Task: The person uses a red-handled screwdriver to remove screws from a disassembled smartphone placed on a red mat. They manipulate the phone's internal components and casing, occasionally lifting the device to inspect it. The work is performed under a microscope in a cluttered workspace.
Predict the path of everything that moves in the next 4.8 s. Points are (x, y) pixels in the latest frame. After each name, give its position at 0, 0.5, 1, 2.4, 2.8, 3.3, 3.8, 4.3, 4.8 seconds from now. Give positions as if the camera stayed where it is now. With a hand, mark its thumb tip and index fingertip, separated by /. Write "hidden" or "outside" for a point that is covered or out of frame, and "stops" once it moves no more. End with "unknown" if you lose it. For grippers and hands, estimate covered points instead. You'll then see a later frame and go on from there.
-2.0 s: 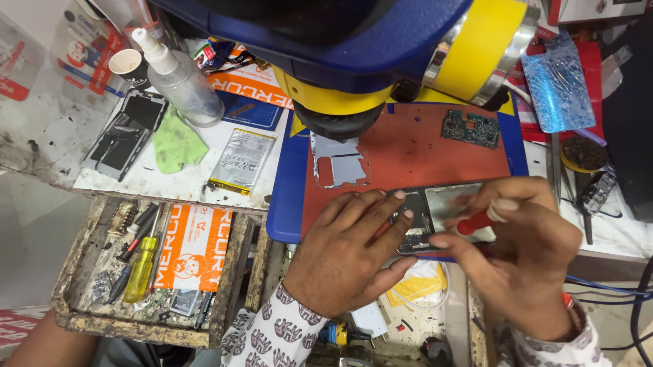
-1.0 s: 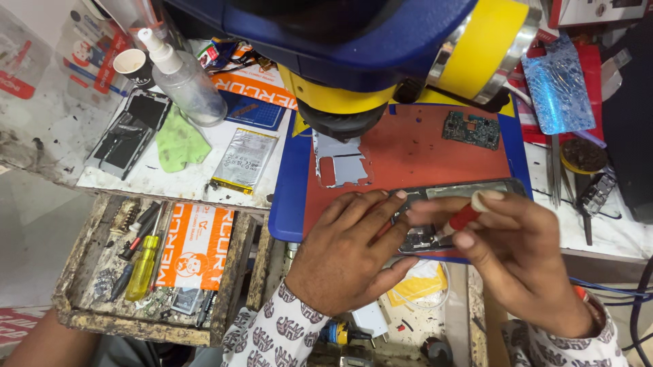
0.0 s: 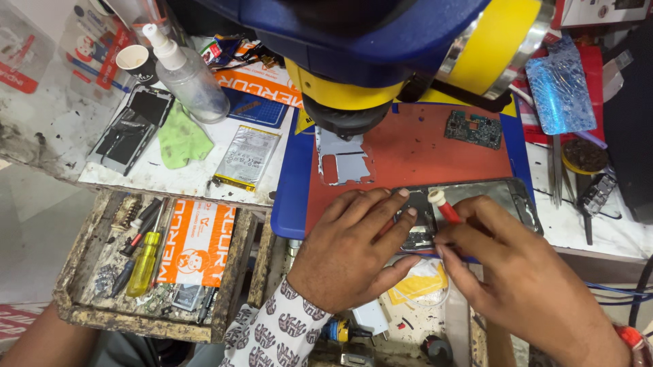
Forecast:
red-handled screwdriver: (448, 212) (434, 203) (435, 204) (450, 116) (540, 129) (551, 153) (551, 153) (551, 153) (556, 146)
right hand: (442, 259)/(444, 238) (443, 252)/(446, 232) (447, 257)/(447, 230) (444, 157)/(443, 143) (527, 163)/(524, 151) (514, 226)/(516, 178) (508, 246)/(516, 174) (529, 225)/(539, 188) (559, 165)/(575, 152)

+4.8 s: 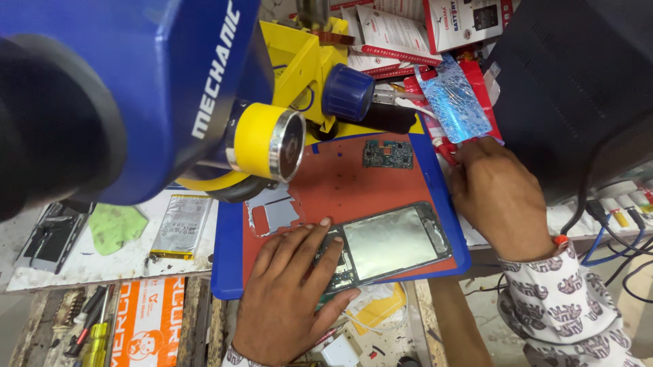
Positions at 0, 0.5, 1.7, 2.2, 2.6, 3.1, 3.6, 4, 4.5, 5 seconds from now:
red-handled screwdriver: (450, 154) (481, 150) (450, 176) stops
smartphone with exposed back: (373, 248) (373, 248) (394, 269) (360, 306) (366, 311) (368, 311) (367, 306) (363, 307) stops
left hand: (353, 294)/(335, 241) (354, 295)/(335, 242) (365, 315)/(328, 235) (362, 337)/(301, 268) (359, 341)/(322, 275) (367, 356)/(321, 276) (321, 364)/(316, 276) (309, 357)/(315, 275) (305, 355)/(311, 276) (309, 363)/(312, 277)
right hand: (457, 169)/(466, 155) (471, 169)/(506, 127) (422, 251)/(416, 220) (421, 325)/(407, 293) (420, 340)/(406, 304) (424, 340)/(409, 305) (466, 326)/(412, 307) (471, 325)/(406, 308) (469, 324)/(406, 309) (464, 328)/(407, 309)

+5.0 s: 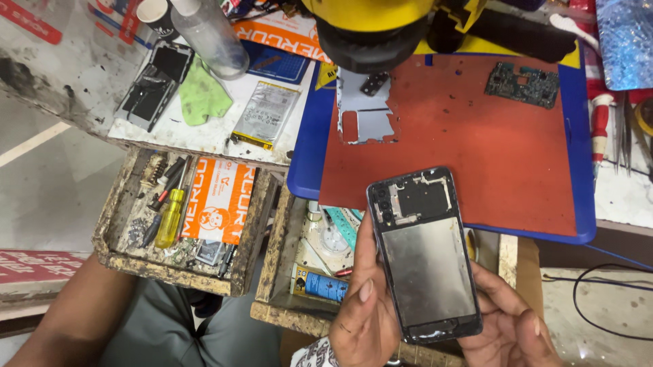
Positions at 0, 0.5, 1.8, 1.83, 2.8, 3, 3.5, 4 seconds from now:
smartphone with exposed back: (423, 255) (419, 258) (449, 277) (449, 277) (445, 276) (444, 278) (423, 287) (403, 284)
left hand: (364, 283)/(380, 205) (413, 274)/(382, 213) (440, 290)/(423, 222) (440, 290)/(423, 222) (434, 288)/(416, 220) (434, 289)/(415, 220) (437, 268)/(428, 240) (380, 258)/(401, 241)
right hand: (536, 311)/(467, 271) (488, 304)/(470, 269) (498, 241)/(513, 202) (497, 241)/(511, 203) (460, 262)/(472, 234) (478, 251)/(507, 207) (461, 275)/(499, 222) (436, 311)/(466, 266)

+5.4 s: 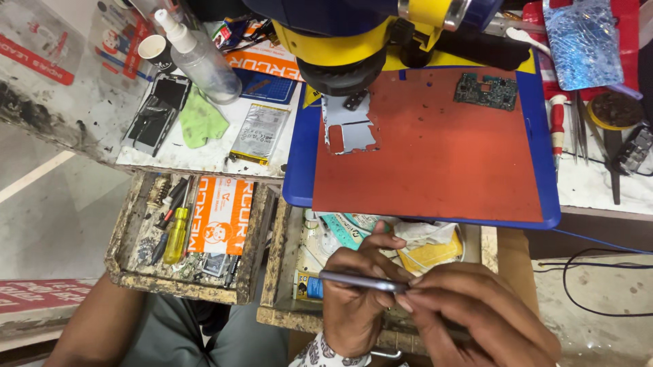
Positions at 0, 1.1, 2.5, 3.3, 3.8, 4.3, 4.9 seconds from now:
smartphone with exposed back: (380, 291) (375, 289) (384, 269) (386, 271) (371, 298) (377, 305) (370, 292)
black SIM card tray: hidden hidden (420, 236) (453, 126) (455, 132) stops
left hand: (390, 297)/(374, 271) (408, 304)/(386, 277) (391, 252)/(385, 238) (386, 252)/(382, 236) (395, 311)/(391, 287) (410, 312)/(397, 293) (390, 302)/(383, 280)
right hand: (405, 293)/(417, 285) (415, 311)/(429, 293) (425, 231)/(421, 226) (470, 154)/(462, 135) (414, 309)/(443, 300) (442, 331)/(463, 315) (409, 294)/(426, 280)

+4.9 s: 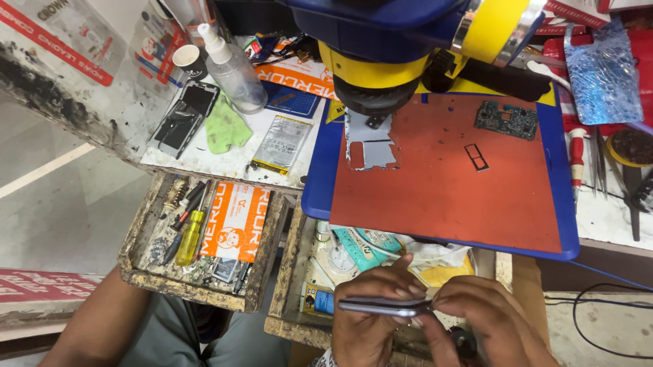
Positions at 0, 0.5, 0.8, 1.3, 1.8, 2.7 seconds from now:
smartphone with exposed back: (386, 307) (383, 302) (382, 295) (391, 282) (393, 283) (398, 264)
left hand: (408, 319)/(400, 296) (403, 309)/(395, 294) (395, 303)/(393, 289) (370, 286)/(376, 274) (362, 285)/(376, 261) (388, 260)/(385, 225)
right hand: (424, 312)/(442, 299) (419, 310)/(437, 296) (414, 303)/(436, 291) (429, 301)/(453, 289) (440, 296)/(472, 286) (461, 271)/(487, 261)

